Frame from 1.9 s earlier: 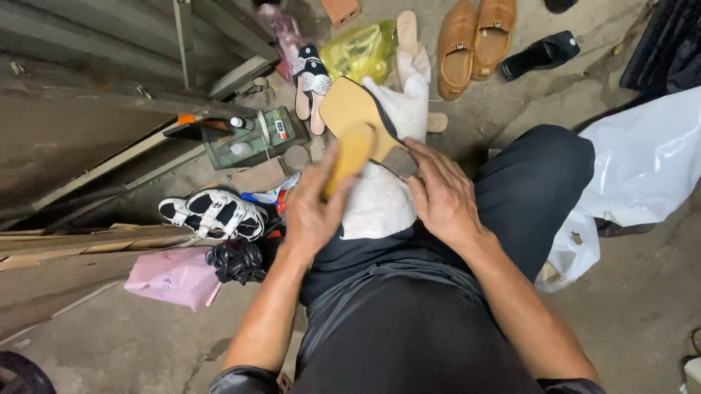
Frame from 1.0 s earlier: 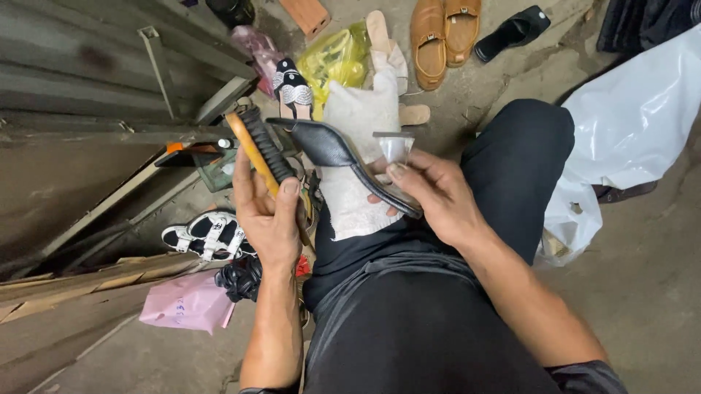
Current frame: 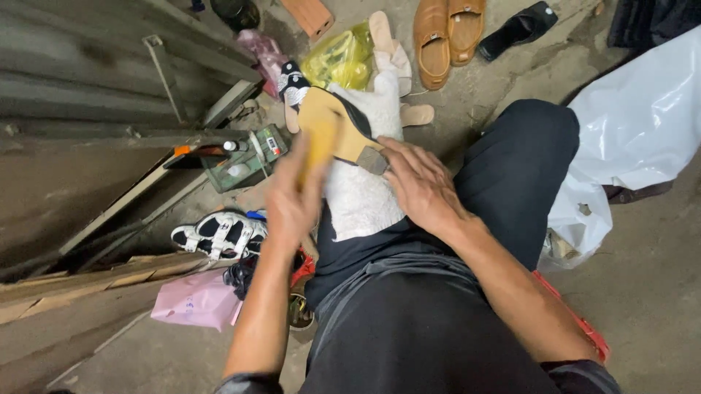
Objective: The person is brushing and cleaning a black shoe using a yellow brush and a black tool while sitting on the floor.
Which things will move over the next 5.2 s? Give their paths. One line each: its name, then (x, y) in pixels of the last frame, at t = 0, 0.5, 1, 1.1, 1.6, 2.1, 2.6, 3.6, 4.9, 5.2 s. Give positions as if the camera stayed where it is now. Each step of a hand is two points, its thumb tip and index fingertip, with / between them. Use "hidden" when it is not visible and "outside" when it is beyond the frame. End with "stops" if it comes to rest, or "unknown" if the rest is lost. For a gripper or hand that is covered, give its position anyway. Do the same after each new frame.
yellow wooden shoe brush: (319, 142) (305, 125) (349, 156) (369, 173) (337, 174) (353, 186) (359, 184) (358, 184) (349, 153) (346, 150)
black heeled mule with tan sole: (344, 134) (343, 132) (355, 129) (351, 133) (349, 142) (354, 138) (355, 136) (358, 135) (387, 162) (384, 162)
left hand: (324, 165)/(305, 136) (320, 167)/(304, 132) (356, 192)/(345, 160) (364, 199)/(355, 161) (338, 179)/(330, 155) (349, 197)/(339, 171) (361, 199)/(342, 170) (365, 202)/(340, 174) (350, 170)/(333, 132) (345, 166)/(329, 132)
right hand: (387, 172)/(382, 152) (386, 170)/(382, 153) (395, 150)/(384, 168) (400, 149)/(388, 170) (375, 168)/(366, 183) (375, 165)/(365, 182) (381, 166)/(366, 179) (375, 210)/(386, 142) (407, 173)/(405, 146) (399, 185)/(405, 151)

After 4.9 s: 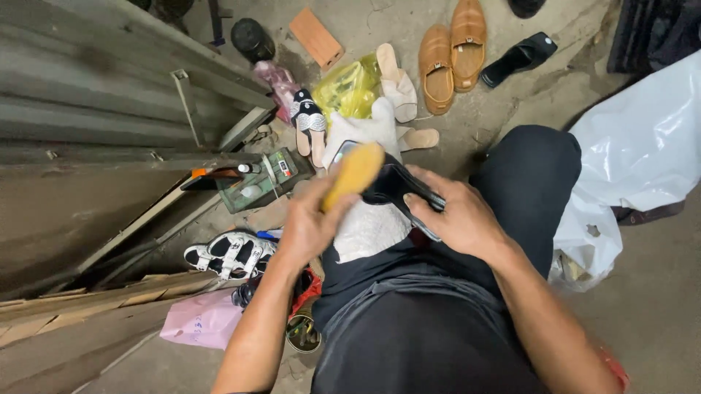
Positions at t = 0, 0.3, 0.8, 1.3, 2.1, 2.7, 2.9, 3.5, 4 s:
yellow wooden shoe brush: (354, 175) (351, 173) (342, 179) (337, 173) (353, 180) (368, 195) (366, 184) (348, 181) (390, 205)
black heeled mule with tan sole: (390, 184) (387, 184) (370, 196) (370, 190) (379, 197) (357, 175) (382, 199) (391, 184) (387, 169)
left hand: (355, 191)/(338, 155) (349, 188)/(335, 156) (337, 204)/(327, 163) (344, 214)/(338, 186) (349, 201)/(341, 165) (361, 213)/(355, 177) (365, 208)/(355, 169) (356, 206)/(347, 174) (383, 217)/(371, 184)
right hand: (408, 195)/(407, 169) (401, 205)/(407, 173) (382, 221)/(387, 194) (386, 223)/(390, 195) (390, 222)/(394, 194) (392, 221)/(400, 193) (396, 222)/(405, 193) (408, 205)/(416, 184) (427, 191)/(426, 210)

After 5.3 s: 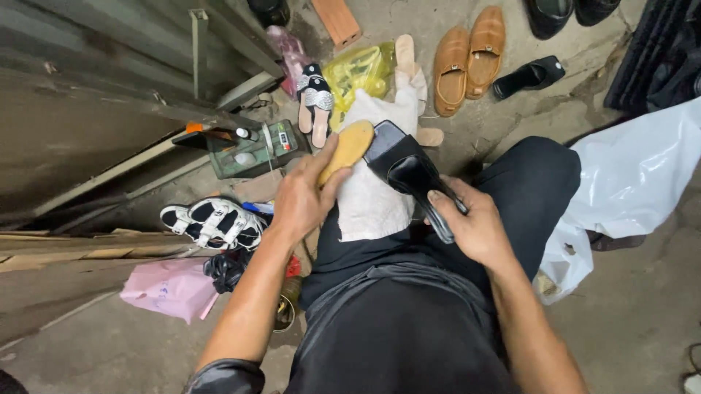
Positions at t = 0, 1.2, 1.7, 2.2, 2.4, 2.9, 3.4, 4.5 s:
yellow wooden shoe brush: (347, 151) (374, 147) (380, 156) (384, 181) (388, 211) (394, 221) (384, 221) (381, 193)
black heeled mule with tan sole: (407, 172) (413, 172) (410, 176) (404, 167) (382, 159) (383, 151) stops
left hand: (357, 180)/(349, 144) (373, 172)/(366, 134) (381, 175)/(377, 137) (384, 207)/(380, 165) (383, 223)/(381, 190) (379, 228)/(374, 207) (369, 228)/(365, 210) (382, 218)/(376, 189)
right hand: (421, 197)/(427, 185) (427, 187)/(433, 174) (426, 187)/(434, 172) (429, 185)/(415, 169) (429, 187)/(405, 164) (443, 181)/(406, 161) (440, 182)/(406, 162) (435, 184)/(406, 160)

